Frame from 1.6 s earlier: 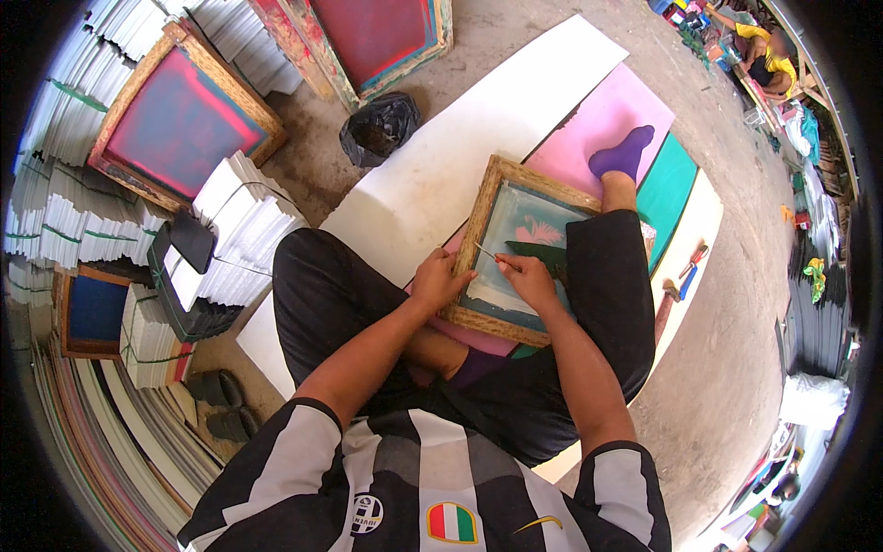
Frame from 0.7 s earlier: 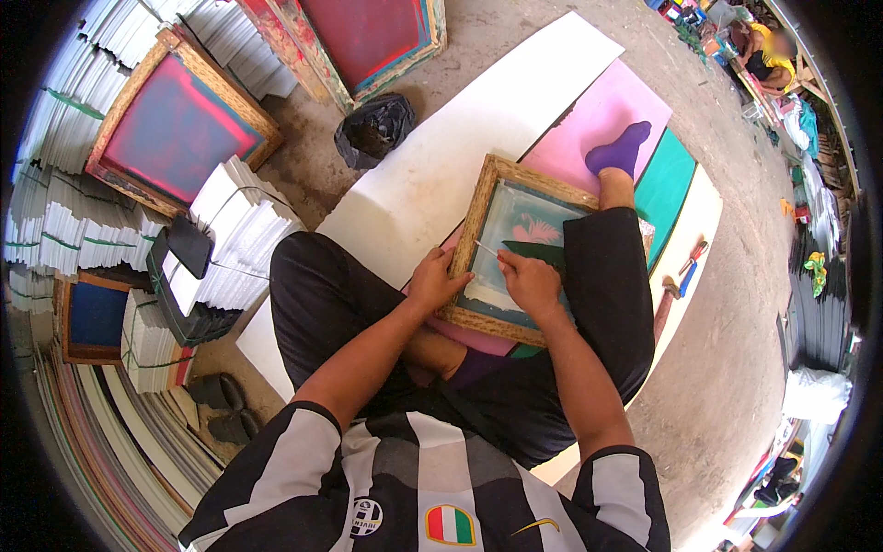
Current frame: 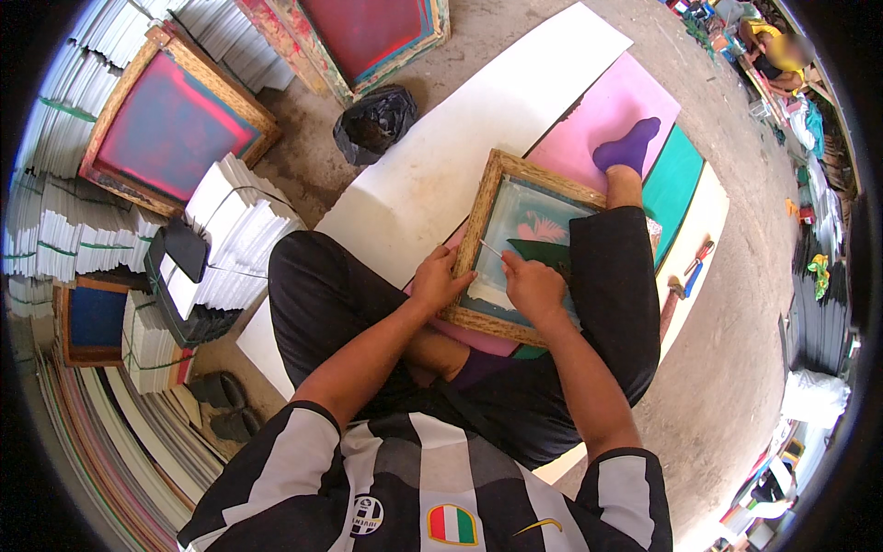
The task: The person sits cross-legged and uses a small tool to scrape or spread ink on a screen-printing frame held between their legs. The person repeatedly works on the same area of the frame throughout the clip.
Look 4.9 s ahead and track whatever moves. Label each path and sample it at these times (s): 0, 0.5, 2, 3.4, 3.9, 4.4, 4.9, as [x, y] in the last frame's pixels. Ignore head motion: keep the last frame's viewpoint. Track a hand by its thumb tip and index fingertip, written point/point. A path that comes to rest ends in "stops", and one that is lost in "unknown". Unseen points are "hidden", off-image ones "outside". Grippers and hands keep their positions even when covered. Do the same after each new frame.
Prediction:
left hand: [472, 276]/[458, 248] [470, 275]/[457, 246] [472, 272]/[453, 252] [471, 276]/[451, 267] stops

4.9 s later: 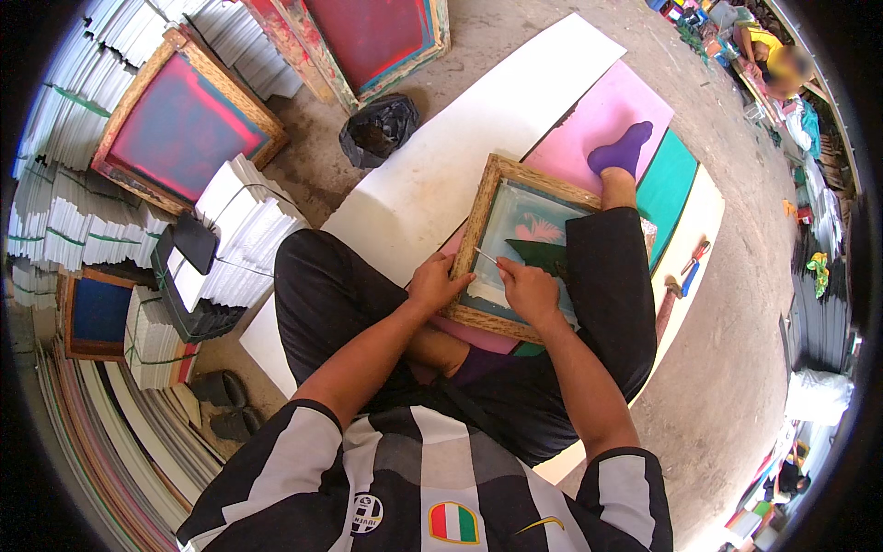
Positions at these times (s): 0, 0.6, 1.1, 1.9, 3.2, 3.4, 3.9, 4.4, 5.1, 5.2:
right hand: [503, 273]/[501, 262] [504, 275]/[502, 263] [504, 273]/[503, 262] [501, 279]/[500, 267] [502, 270]/[497, 265] [502, 271]/[499, 259] [495, 256]/[489, 257] [504, 274]/[499, 259] [501, 281]/[499, 268] [499, 284]/[498, 270]

